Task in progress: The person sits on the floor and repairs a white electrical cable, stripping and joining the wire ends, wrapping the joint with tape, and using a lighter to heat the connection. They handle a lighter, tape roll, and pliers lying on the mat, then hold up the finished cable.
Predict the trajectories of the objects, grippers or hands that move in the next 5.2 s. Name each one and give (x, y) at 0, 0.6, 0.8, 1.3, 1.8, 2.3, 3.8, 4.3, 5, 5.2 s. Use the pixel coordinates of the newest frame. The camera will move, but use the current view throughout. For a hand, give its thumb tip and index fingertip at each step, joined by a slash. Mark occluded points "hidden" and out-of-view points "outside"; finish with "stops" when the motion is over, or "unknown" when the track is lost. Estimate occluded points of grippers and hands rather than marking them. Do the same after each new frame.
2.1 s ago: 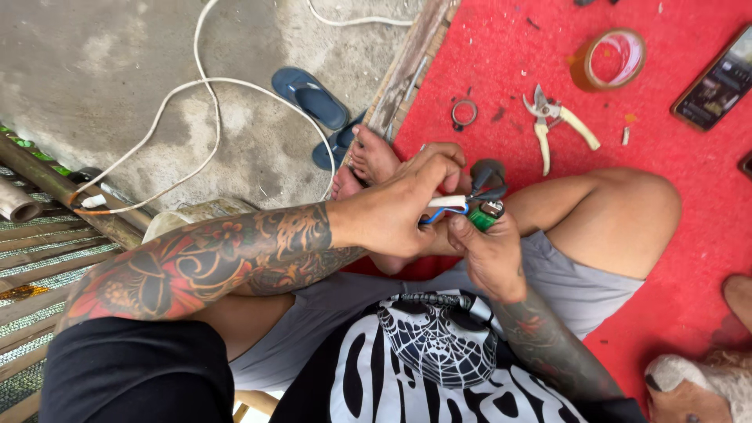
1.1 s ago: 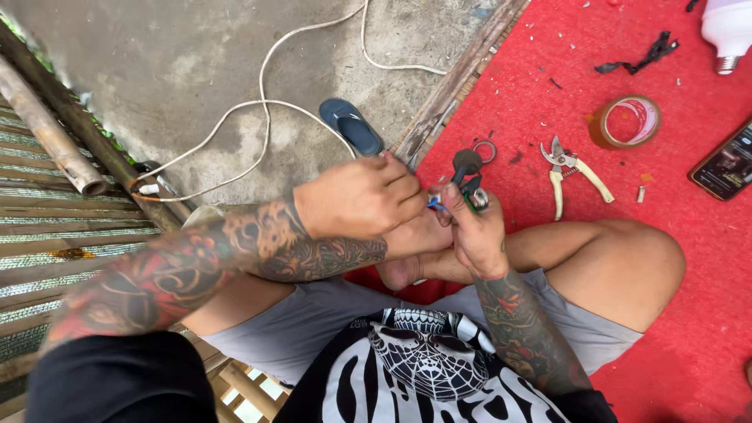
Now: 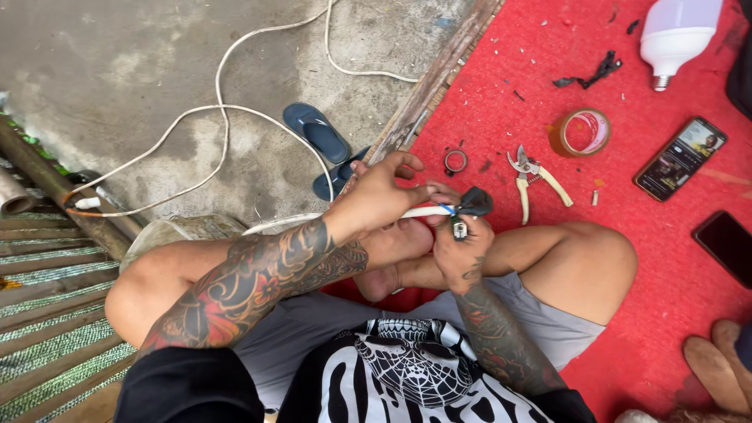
white electrical cable with black plug: (432, 211) (437, 207) (421, 184) (450, 196) (465, 201) (462, 207) (473, 203) (470, 229) (468, 335) (426, 245)
green lighter: (459, 228) (441, 239) (497, 266) (501, 218) (512, 243) (502, 235) (476, 299) (519, 280) (441, 233) (473, 214)
left hand: (436, 189)/(426, 166) (441, 208)/(436, 205) (423, 198)/(424, 188) (454, 206)/(446, 206) (454, 194)/(456, 198) (456, 218)/(448, 211) (458, 200)/(467, 205) (461, 238)/(460, 229) (466, 337)/(462, 316) (419, 275)/(421, 262)
right hand: (433, 212)/(435, 199) (411, 237)/(411, 240) (467, 230)/(473, 212) (463, 202)/(486, 165) (497, 212)/(531, 182) (501, 207)/(509, 173) (451, 268)/(458, 257) (491, 250)/(493, 246) (335, 211)/(345, 178) (409, 169)/(413, 164)

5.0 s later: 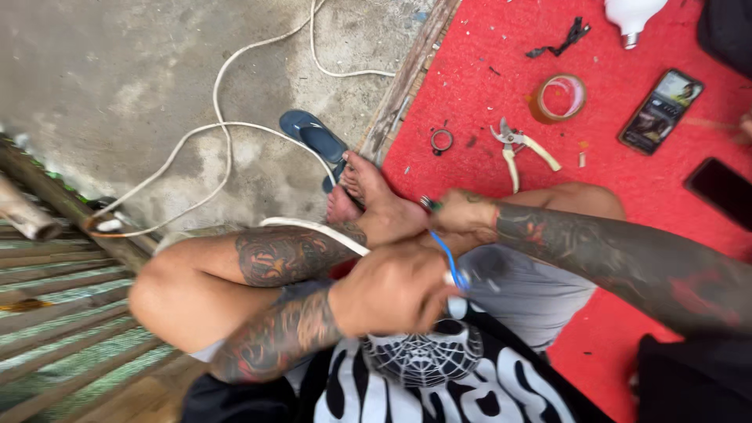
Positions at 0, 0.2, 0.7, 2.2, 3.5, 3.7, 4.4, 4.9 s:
white electrical cable with black plug: (455, 278) (408, 202) (389, 199) (390, 176) (417, 236) (407, 241) (383, 202) (342, 233)
green lighter: (432, 206) (460, 183) (539, 121) (416, 218) (473, 242) (468, 251) (449, 204) (421, 214)
left hand: (452, 280)/(448, 262) (404, 229)/(406, 219) (384, 172)/(409, 200) (386, 217)/(419, 150) (425, 251)/(412, 233) (422, 258)/(413, 234) (382, 196)/(396, 192) (367, 241)/(376, 210)
right hand: (331, 195)/(336, 163) (393, 145)/(396, 140) (510, 107)/(500, 117) (383, 236)/(393, 201) (469, 222)/(470, 211) (463, 230)/(465, 219) (423, 201)/(430, 176) (405, 194)/(405, 181)

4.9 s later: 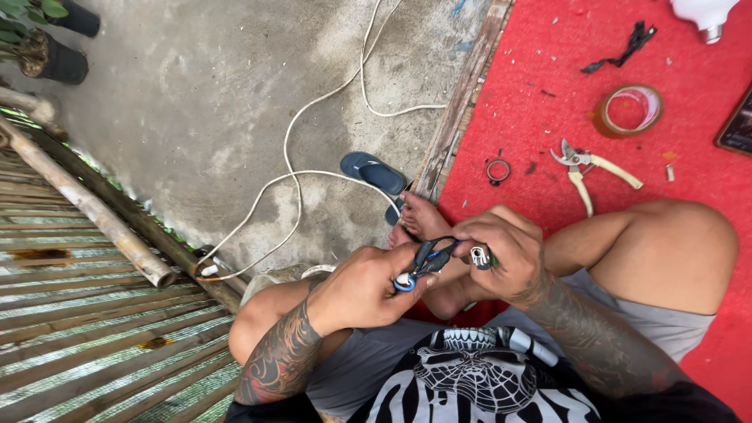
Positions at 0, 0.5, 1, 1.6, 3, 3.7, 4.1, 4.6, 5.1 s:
white electrical cable with black plug: (405, 280) (392, 216) (417, 216) (453, 261) (447, 307) (446, 307) (440, 281) (464, 260) (473, 251)
green lighter: (482, 256) (486, 219) (514, 207) (538, 221) (512, 255) (507, 270) (510, 249) (555, 252) (508, 208)
left hand: (430, 287)/(436, 255) (417, 224)/(407, 225) (443, 228)/(430, 226) (473, 241)/(479, 238) (477, 266)/(476, 293) (459, 281)/(462, 287) (442, 251)/(451, 258) (467, 230)/(481, 229) (475, 271)/(485, 225)
right hand: (464, 238)/(462, 225) (460, 213)/(452, 176) (481, 207)/(481, 175) (500, 239)/(495, 222) (498, 280)/(486, 268) (498, 276)/(488, 268) (499, 259)/(494, 251) (522, 237)/(519, 213) (478, 218)/(501, 205)

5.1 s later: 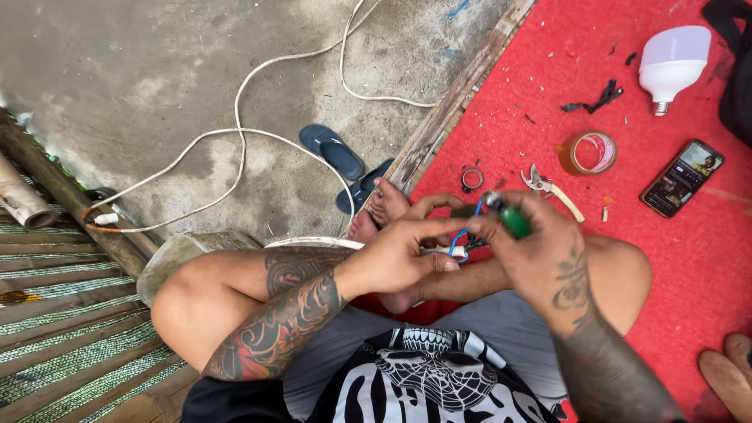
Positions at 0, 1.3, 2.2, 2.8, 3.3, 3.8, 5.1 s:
white electrical cable with black plug: (455, 251) (422, 221) (420, 244) (447, 276) (425, 283) (405, 287) (412, 304)
left hand: (451, 271)/(471, 227) (414, 250)/(461, 222) (408, 248)/(413, 243) (431, 285)/(439, 273) (421, 285)/(403, 283) (431, 296)/(417, 287) (444, 307)/(436, 296)
right hand: (471, 220)/(493, 211) (406, 267)/(399, 260) (447, 279)/(430, 289) (501, 276)/(492, 269) (444, 294)/(457, 279) (470, 288)/(480, 275) (473, 269)/(475, 280)

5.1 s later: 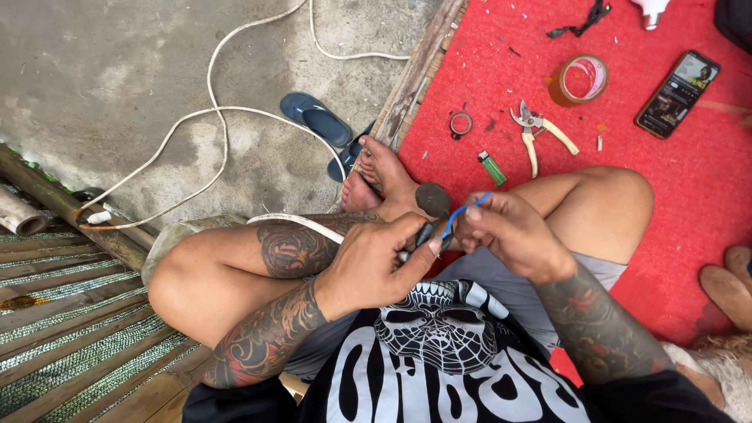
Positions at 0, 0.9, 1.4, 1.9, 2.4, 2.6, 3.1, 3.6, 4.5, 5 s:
white electrical cable with black plug: (408, 253) (412, 253) (419, 244) (409, 261) (408, 263) (408, 260) (430, 237) (409, 209) (433, 141) (426, 143)
left hand: (438, 249)/(430, 240) (433, 249)/(427, 243) (419, 240)/(420, 239) (443, 276)/(434, 250) (445, 288)/(424, 263) (431, 270)/(426, 255) (433, 247)/(421, 257) (407, 211)/(418, 228) (431, 138)/(443, 149) (425, 142)/(423, 108)
right hand: (467, 212)/(470, 223) (449, 232)/(472, 244) (484, 234)/(466, 216) (458, 257)/(433, 222) (453, 254)/(435, 225) (445, 248)/(435, 220) (446, 237)/(441, 214) (442, 247)/(420, 152) (478, 156)/(534, 39) (443, 145)/(456, 88)

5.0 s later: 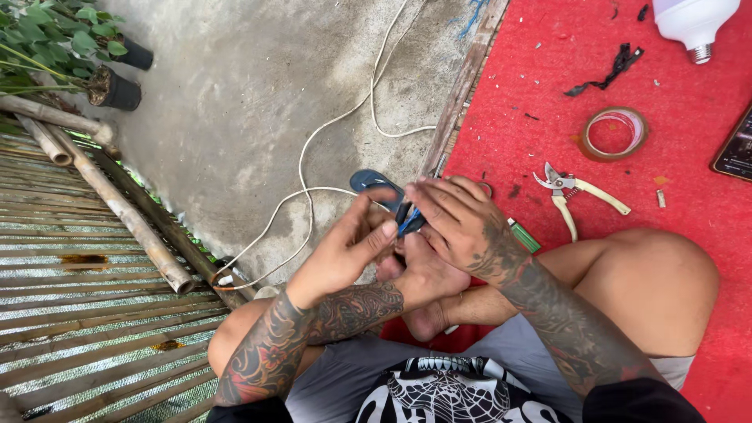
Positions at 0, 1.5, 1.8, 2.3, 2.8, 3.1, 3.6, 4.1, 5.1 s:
white electrical cable with black plug: (399, 231) (405, 247) (403, 259) (411, 262) (436, 254) (429, 264) (417, 273) (407, 275) (403, 266)
left hand: (392, 232)/(397, 201) (400, 245)/(390, 256) (398, 244)/(403, 246) (414, 247)/(423, 268) (429, 255)/(438, 261) (421, 269)/(434, 274) (415, 293)/(423, 302) (402, 280)/(413, 286) (396, 272)/(408, 278)
right hand: (425, 229)/(415, 185) (435, 234)/(422, 198) (439, 240)/(414, 213) (440, 236)/(415, 210) (463, 233)/(457, 217) (435, 257)/(439, 217) (414, 276)/(412, 249) (435, 238)/(442, 218) (461, 220)/(473, 186)

